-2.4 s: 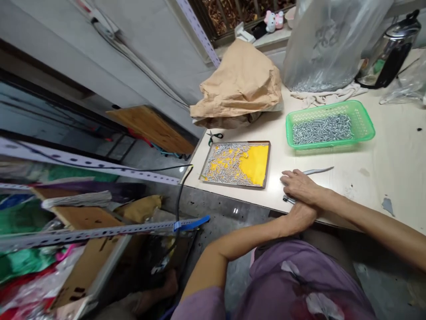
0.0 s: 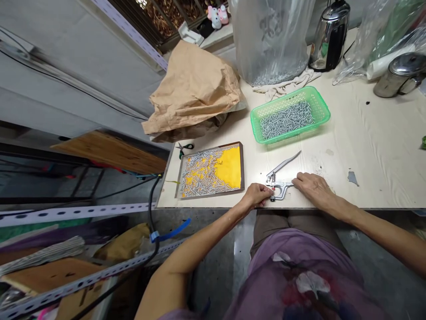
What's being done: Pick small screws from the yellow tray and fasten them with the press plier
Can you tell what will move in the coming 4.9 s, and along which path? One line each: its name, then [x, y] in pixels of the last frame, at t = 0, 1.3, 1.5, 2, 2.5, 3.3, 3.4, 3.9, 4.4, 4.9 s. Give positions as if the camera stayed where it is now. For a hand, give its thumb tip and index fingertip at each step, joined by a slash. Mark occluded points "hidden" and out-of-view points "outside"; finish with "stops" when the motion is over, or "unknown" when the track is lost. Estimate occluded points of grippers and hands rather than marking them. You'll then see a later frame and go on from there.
silver press plier: [282, 179] [290, 180] [291, 179] [293, 178] [281, 181] stops
left hand: [273, 192]/[270, 196] [291, 186]/[293, 166] [293, 184]/[295, 168] [294, 178]/[292, 180] [308, 199]/[309, 185] [290, 177]/[289, 176] [273, 178]/[275, 174] [214, 166]/[216, 170] [266, 186]/[265, 188] [271, 192]/[269, 197]
right hand: [300, 184]/[296, 186] [301, 187]/[293, 168] [301, 182]/[297, 169] [298, 175]/[299, 177] [299, 161]/[299, 160] [247, 163]/[243, 166] [255, 130]/[252, 127] [288, 160]/[279, 155] [295, 189]/[292, 186] [298, 189]/[293, 190]

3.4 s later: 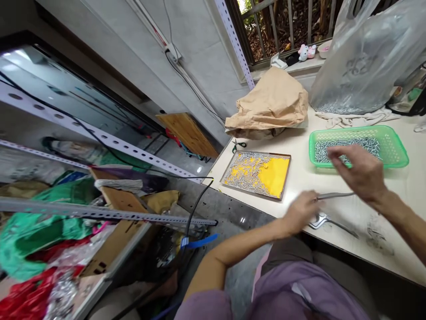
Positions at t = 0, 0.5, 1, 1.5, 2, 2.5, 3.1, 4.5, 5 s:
silver press plier: [324, 212] [324, 212] [321, 210] [321, 211] [320, 212] [321, 213] [334, 218] [329, 206] [321, 209]
small silver screw: hidden hidden [307, 208] [308, 215] [309, 217] hidden hidden hidden hidden
left hand: [316, 203]/[317, 199] [259, 169]/[259, 173] [307, 207]/[304, 209] [308, 216]/[304, 220] [309, 219]/[304, 223] [310, 216]/[310, 213] [329, 225]/[333, 214] [344, 242]/[350, 227] [257, 169]/[258, 172]
right hand: [330, 153]/[322, 150] [346, 192]/[335, 183] [339, 225]/[334, 220] [342, 226]/[335, 225] [332, 224]/[332, 195] [335, 222]/[330, 204] [337, 229]/[340, 215] [296, 200]/[295, 203] [351, 150]/[345, 145]

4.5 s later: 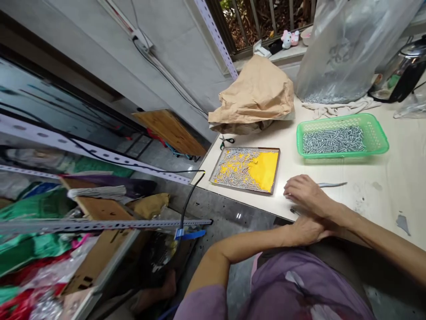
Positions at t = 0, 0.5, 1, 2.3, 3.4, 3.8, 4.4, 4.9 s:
silver press plier: [318, 196] [310, 200] [310, 200] [310, 200] [311, 200] [309, 201] stops
small silver screw: hidden hidden hidden [291, 192] [296, 206] stops
left hand: [334, 229]/[338, 213] [247, 165]/[248, 168] [245, 168]/[246, 171] [287, 191]/[288, 193] [299, 209]/[293, 209] [296, 209]/[293, 210] [297, 212]/[292, 212] [297, 211]/[290, 213]
right hand: [286, 193]/[286, 196] [336, 140]/[332, 135] [329, 171]/[326, 173] [323, 212]/[320, 210] [319, 214]/[319, 208] [318, 214]/[317, 185] [319, 212]/[319, 189] [318, 212]/[324, 194]

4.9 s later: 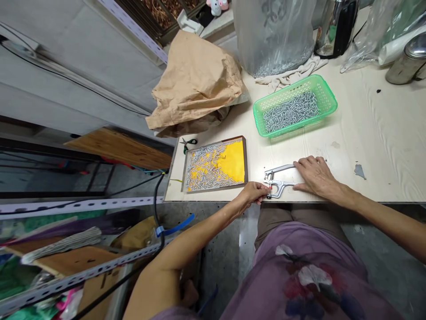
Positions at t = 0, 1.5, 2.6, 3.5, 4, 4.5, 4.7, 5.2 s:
silver press plier: [280, 180] [291, 177] [279, 181] [287, 173] stops
left hand: [274, 190]/[268, 194] [291, 181]/[294, 174] [299, 193]/[308, 189] [253, 152]/[257, 151] [220, 148]/[222, 143] [242, 161]/[238, 153] [237, 168]/[236, 161] [237, 153]/[239, 156]
right hand: [293, 184]/[295, 166] [298, 181]/[297, 172] [281, 167]/[279, 168] [271, 95]/[269, 91] [284, 138]/[282, 140] [277, 150]/[275, 152] [284, 152]/[280, 153] [286, 158]/[282, 159]

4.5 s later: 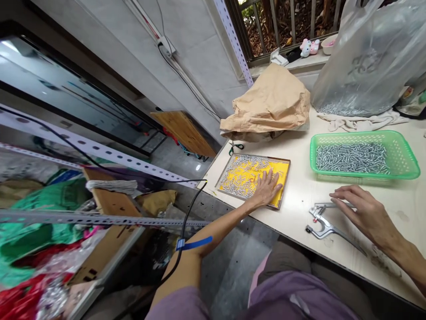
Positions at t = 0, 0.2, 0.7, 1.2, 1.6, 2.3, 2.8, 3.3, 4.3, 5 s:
silver press plier: [328, 222] [328, 222] [328, 222] [328, 222] [328, 222] [328, 222] [328, 219] [330, 220] [327, 224] [333, 233]
small silver screw: hidden hidden hidden [277, 175] [271, 178] [257, 176] [307, 222] [314, 223] [312, 229] hidden
left hand: [279, 185]/[277, 175] [272, 189]/[273, 181] [278, 175]/[277, 178] [277, 175]/[276, 177] [274, 181]/[271, 180] [259, 177]/[259, 177] [309, 222]/[305, 223] [314, 223]/[308, 227] [319, 235]/[306, 233] [330, 238]/[341, 218]
right hand: [336, 198]/[331, 197] [344, 204]/[337, 202] [345, 211]/[337, 209] [300, 185]/[294, 185] [268, 175]/[269, 179] [267, 178]/[265, 179] [343, 239]/[335, 231] [358, 246]/[346, 243] [337, 240]/[335, 204] [340, 241]/[336, 208]

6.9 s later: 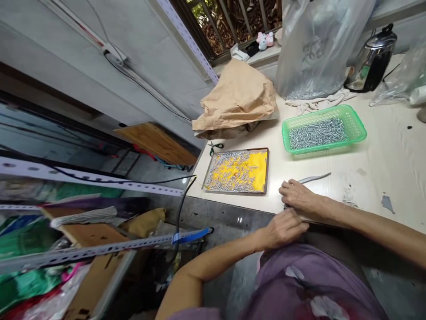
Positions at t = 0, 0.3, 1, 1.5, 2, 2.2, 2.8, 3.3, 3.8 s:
silver press plier: [301, 192] [297, 195] [299, 195] [301, 195] [301, 196] [299, 197] [303, 196] [311, 197] [310, 191]
small silver screw: hidden hidden [281, 189] [291, 202] [289, 204] [289, 205] hidden hidden hidden
left hand: [301, 225]/[307, 222] [253, 168]/[256, 168] [277, 186]/[276, 187] [294, 202]/[286, 205] [291, 207]/[286, 209] [291, 207]/[286, 209] [301, 204]/[300, 195] [313, 203]/[314, 192] [314, 196]/[315, 186]
right hand: [284, 201]/[288, 205] [289, 179]/[288, 181] [310, 203]/[312, 204] [318, 206]/[315, 209] [312, 208]/[311, 198] [313, 210]/[309, 180] [315, 204]/[309, 184] [319, 201]/[319, 192] [319, 197]/[318, 183]

